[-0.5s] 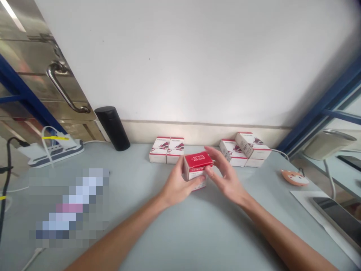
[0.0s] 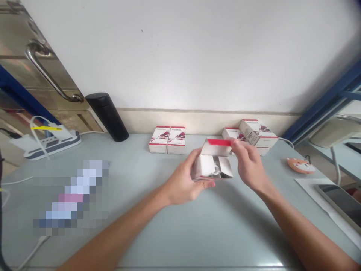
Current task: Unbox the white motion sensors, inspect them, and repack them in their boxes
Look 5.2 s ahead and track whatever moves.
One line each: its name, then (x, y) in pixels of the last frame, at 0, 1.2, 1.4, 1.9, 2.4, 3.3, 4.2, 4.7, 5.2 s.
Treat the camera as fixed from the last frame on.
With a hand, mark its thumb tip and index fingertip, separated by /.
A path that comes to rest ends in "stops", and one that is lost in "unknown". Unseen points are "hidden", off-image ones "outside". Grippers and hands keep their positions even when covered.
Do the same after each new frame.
red and white sensor box: (213, 163) (196, 160) (196, 156) (199, 157) (204, 164) (199, 155) (201, 160) (189, 172) (171, 172)
white motion sensor: hidden hidden hidden hidden hidden hidden (218, 147) (239, 135) (222, 149)
clear plastic bag: hidden hidden hidden hidden hidden hidden (220, 146) (242, 134) (224, 148)
white mounting bracket plate: hidden hidden (223, 142) (218, 156) stops
left hand: (215, 183)/(210, 150) (197, 165)/(201, 154) (196, 162)/(196, 149) (193, 160)/(202, 153) (191, 164)/(209, 160) (195, 161)/(200, 144) (201, 164)/(208, 145) (199, 168)/(198, 145) (183, 152)/(186, 140)
right hand: (229, 139)/(228, 156) (208, 161)/(203, 156) (227, 146)/(227, 147) (221, 150)/(218, 148) (215, 158)/(209, 163) (213, 152)/(210, 153) (228, 136)/(224, 140) (253, 124)/(246, 129) (235, 134)/(237, 141)

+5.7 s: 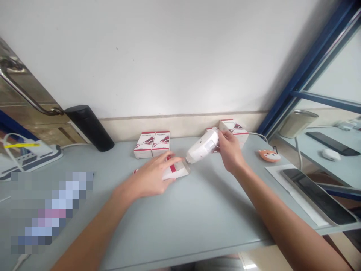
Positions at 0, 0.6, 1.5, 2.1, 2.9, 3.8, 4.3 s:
red and white sensor box: (168, 171) (152, 169) stops
white motion sensor: (203, 147) (194, 158) (193, 161) (199, 164) (183, 172) (192, 181) (190, 181)
clear plastic bag: (204, 146) (195, 156) (195, 156) (209, 144) (193, 143) stops
left hand: (173, 178)/(183, 162) (193, 168)/(194, 157) (192, 167)/(196, 157) (197, 173)/(201, 168) (176, 163)/(193, 165) (184, 172)/(200, 173) (183, 174)/(198, 169)
right hand: (214, 132)/(217, 138) (208, 134)/(205, 140) (203, 136)/(201, 145) (217, 125)/(219, 121) (192, 149)/(197, 164) (235, 117)/(232, 125) (245, 115)/(237, 128)

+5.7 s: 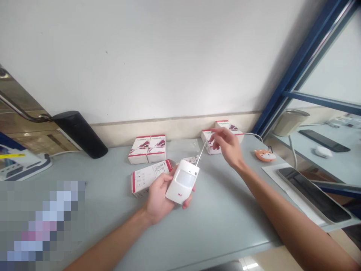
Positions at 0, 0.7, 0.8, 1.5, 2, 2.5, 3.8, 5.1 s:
white motion sensor: (182, 182) (172, 172) (172, 172) (168, 170) (175, 174) (174, 172) (191, 165) (171, 163)
clear plastic bag: (191, 146) (191, 146) (191, 146) (189, 148) (188, 148) (182, 143) (189, 151) (171, 163)
left hand: (174, 176)/(190, 172) (164, 166)/(178, 166) (164, 167)/(177, 166) (161, 165)/(175, 165) (168, 167)/(179, 164) (167, 166)/(173, 154) (186, 173)/(181, 157) (170, 159)/(172, 151)
right hand: (216, 137)/(211, 133) (191, 150)/(188, 143) (192, 148)/(190, 146) (196, 140)/(193, 141) (202, 140)/(198, 143) (195, 144)/(192, 145) (190, 178)/(186, 165) (191, 168)/(199, 177)

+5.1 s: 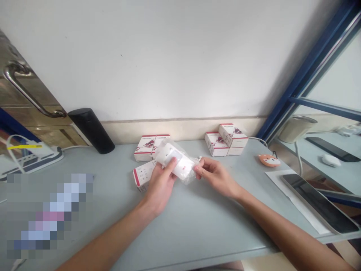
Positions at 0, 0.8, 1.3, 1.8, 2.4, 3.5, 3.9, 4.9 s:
white motion sensor: (175, 160) (178, 161) (184, 160) (178, 158) (186, 155) (178, 164) (179, 173) (187, 156)
clear plastic bag: (175, 160) (178, 161) (184, 160) (178, 158) (186, 155) (179, 164) (179, 171) (187, 154)
left hand: (175, 157)/(177, 150) (185, 164)/(180, 157) (186, 168)/(182, 153) (175, 155)/(176, 157) (181, 158)/(170, 152) (173, 152)/(180, 172) (184, 160)/(183, 172) (183, 165)/(189, 154)
right hand: (195, 167)/(202, 176) (195, 166)/(198, 168) (202, 158)/(204, 161) (201, 166)/(201, 168) (203, 161)/(205, 161) (199, 176)/(202, 176) (188, 186)/(189, 168) (197, 170)/(196, 154)

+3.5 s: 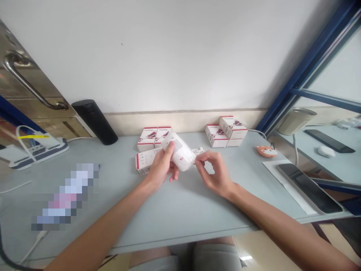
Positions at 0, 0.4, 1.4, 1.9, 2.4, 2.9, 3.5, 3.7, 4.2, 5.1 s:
red and white sensor box: (149, 160) (149, 160) (149, 160) (149, 160) (154, 157) (167, 166) (179, 164) (179, 164) (176, 152) (179, 160)
white motion sensor: (179, 152) (180, 161) (188, 146) (194, 149) (204, 144) (207, 145) (200, 144) (198, 145) (181, 147) (178, 156)
clear plastic bag: (180, 152) (180, 159) (188, 144) (195, 147) (204, 144) (207, 144) (201, 142) (199, 143) (181, 144) (178, 155)
left hand: (175, 141)/(181, 161) (185, 149)/(184, 161) (184, 154)/(189, 144) (189, 159)/(190, 148) (179, 157)/(175, 142) (179, 168)/(184, 151) (191, 162)/(185, 143) (192, 161)/(182, 142) (187, 158)/(172, 143) (180, 170)/(178, 155)
right hand: (199, 164)/(202, 163) (189, 173)/(190, 157) (198, 159)/(196, 144) (190, 167)/(188, 155) (198, 153)/(197, 151) (199, 154)/(197, 147) (194, 158)/(195, 148) (192, 157)/(198, 146) (194, 157)/(192, 148) (195, 153)/(194, 155)

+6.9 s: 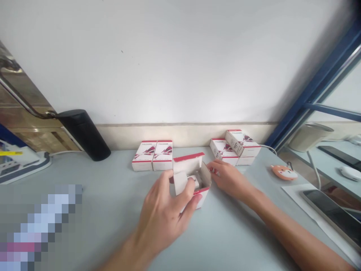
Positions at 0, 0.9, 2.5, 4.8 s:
red and white sensor box: (191, 184) (194, 189) (175, 172) (145, 150)
small white swivel mount: (214, 171) (205, 180) hidden hidden
left hand: (189, 192)/(192, 181) (198, 197)/(192, 180) (167, 164)/(164, 158) (144, 164)/(148, 152)
right hand: (211, 170)/(206, 172) (207, 180)/(210, 169) (188, 201)/(189, 163) unknown

